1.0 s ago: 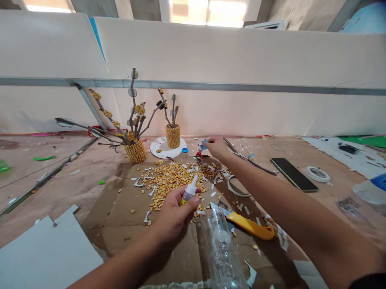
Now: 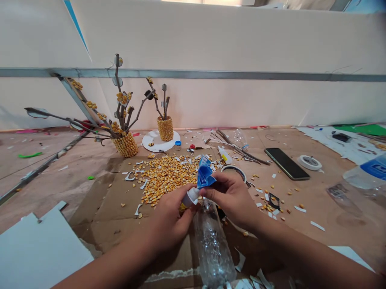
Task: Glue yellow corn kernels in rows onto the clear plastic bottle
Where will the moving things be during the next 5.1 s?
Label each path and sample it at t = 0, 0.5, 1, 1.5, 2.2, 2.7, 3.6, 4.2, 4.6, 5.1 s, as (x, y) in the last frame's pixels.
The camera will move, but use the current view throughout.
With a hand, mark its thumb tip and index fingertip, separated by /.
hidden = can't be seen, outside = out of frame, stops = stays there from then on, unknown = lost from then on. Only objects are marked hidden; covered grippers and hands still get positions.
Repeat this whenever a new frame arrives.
white glue bottle with yellow label: (189, 199) (192, 205) (193, 199) (185, 197) (183, 194) (185, 194) (185, 196) (185, 196) (186, 195) (184, 192)
crumpled blue plastic label: (205, 173) (213, 179) (211, 172) (232, 151) (204, 169) (204, 172) (207, 152) (193, 136) stops
left hand: (197, 205)/(199, 197) (209, 216)/(212, 210) (207, 215)/(202, 214) (196, 210)/(199, 209) (193, 204)/(192, 206) (191, 200)/(190, 205) (197, 208)/(196, 206) (197, 204)/(197, 204) (200, 204)/(200, 204) (197, 202)/(193, 205)
right hand: (195, 195)/(201, 190) (201, 196)/(211, 201) (205, 189)/(214, 193) (219, 164)/(225, 168) (203, 183)/(210, 191) (203, 191)/(206, 197) (210, 159)/(216, 168) (206, 174)/(210, 178) (204, 184)/(202, 184) (210, 172)/(213, 176)

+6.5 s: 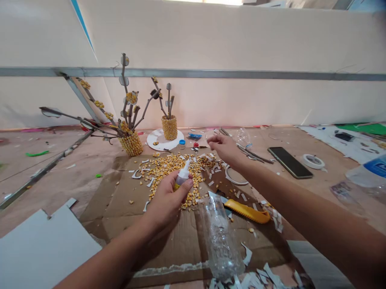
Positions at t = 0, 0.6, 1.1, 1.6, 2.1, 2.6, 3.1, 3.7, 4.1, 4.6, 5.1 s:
white glue bottle with yellow label: (182, 176) (228, 169) (251, 182) (237, 185) (240, 186) (244, 184) (241, 182) (244, 188) (238, 187) stops
clear cut plastic bottle: (221, 239) (221, 239) (226, 234) (229, 233) stops
left hand: (195, 179)/(192, 181) (219, 209)/(204, 173) (221, 215)/(213, 204) (226, 217)/(219, 204) (228, 217)/(220, 204) (228, 218)/(221, 203) (231, 219)/(223, 202) (230, 218)/(224, 205) (231, 218)/(225, 210) (232, 220)/(228, 210) (232, 221)/(229, 209)
right hand: (203, 143)/(203, 143) (238, 164)/(230, 171) (247, 186)/(244, 180) (227, 187)/(233, 186) (227, 186)/(234, 187) (225, 180)/(239, 187) (227, 171)/(243, 184) (227, 180)/(242, 189) (218, 187)/(234, 191) (227, 185)/(234, 192) (224, 178)/(237, 193)

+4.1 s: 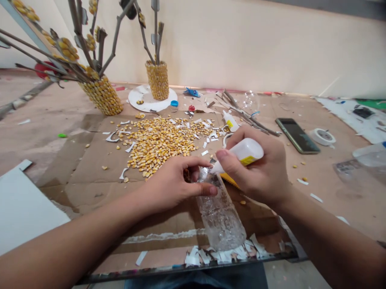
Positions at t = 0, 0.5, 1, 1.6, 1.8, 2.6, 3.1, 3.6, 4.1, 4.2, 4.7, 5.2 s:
left hand: (221, 193)/(215, 183) (222, 194)/(218, 182) (222, 195)/(220, 181) (222, 195)/(223, 178) (223, 196)/(222, 181) (223, 196)/(221, 178) (224, 196)/(219, 181) (223, 196)/(220, 179) (219, 195)/(218, 177) stops
right hand: (211, 155)/(232, 162) (226, 151)/(231, 163) (221, 142)/(234, 164) (224, 160)/(234, 165) (218, 151)/(237, 166) (229, 145)/(232, 162) (217, 146)/(240, 168) (225, 149)/(232, 162) (220, 147)/(241, 168) (218, 149)/(240, 170) (223, 151)/(229, 161) (244, 170)/(235, 154)

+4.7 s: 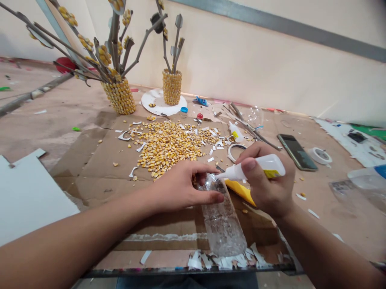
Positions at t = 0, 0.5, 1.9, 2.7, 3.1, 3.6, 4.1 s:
white glue bottle with yellow label: (254, 169) (255, 163) (243, 155) (241, 156) (242, 158) (248, 153) (241, 157)
left hand: (227, 201)/(225, 182) (227, 200)/(225, 181) (228, 201)/(222, 180) (227, 201)/(222, 182) (221, 169)/(220, 157) (253, 172)/(244, 161) (248, 167)/(230, 161)
right hand: (237, 158)/(240, 169) (259, 177)/(245, 163) (255, 123)/(251, 158) (240, 133)/(246, 158) (238, 157)/(235, 163) (237, 164)/(249, 167) (230, 176)/(255, 176)

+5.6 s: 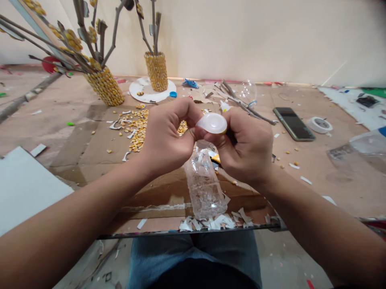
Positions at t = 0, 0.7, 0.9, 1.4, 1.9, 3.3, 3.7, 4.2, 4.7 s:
white glue bottle with yellow label: (211, 125) (213, 125) (213, 125) (214, 124) (212, 126) (213, 123) (216, 123) (215, 128) (222, 131)
left hand: (215, 128)/(199, 133) (222, 145)/(216, 130) (223, 148)/(214, 128) (226, 145)/(214, 129) (236, 145)/(213, 137) (234, 135)/(205, 139) (223, 141)/(211, 132) (231, 142)/(194, 142) (189, 156)/(194, 151)
right hand: (200, 132)/(220, 144) (211, 134)/(207, 118) (214, 134)/(208, 121) (218, 131)/(209, 120) (212, 145)/(211, 124) (212, 138)/(216, 128) (214, 133)/(212, 124) (199, 150)/(204, 125) (211, 146)/(215, 117)

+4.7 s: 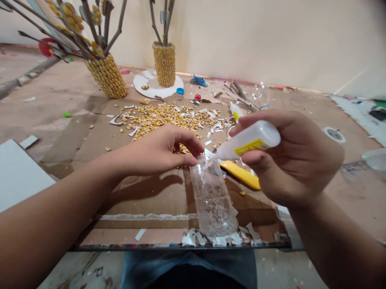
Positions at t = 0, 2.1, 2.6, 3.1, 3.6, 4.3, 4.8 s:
white glue bottle with yellow label: (249, 141) (299, 132) (275, 134) (264, 136) (263, 138) (265, 140) (274, 144)
clear cut plastic bottle: (213, 197) (197, 162) (204, 167) (207, 172) (207, 173) (207, 167) (207, 158)
left hand: (198, 162)/(204, 157) (190, 138)/(197, 133) (197, 143)/(199, 137) (199, 146)/(202, 143) (198, 148)/(202, 144) (194, 141)/(197, 137) (191, 135)/(189, 128)
right hand: (231, 157)/(242, 123) (278, 151)/(346, 85) (270, 145)/(273, 119) (259, 140)/(262, 128) (256, 142)/(262, 130) (251, 144)/(267, 132) (256, 144)/(273, 135)

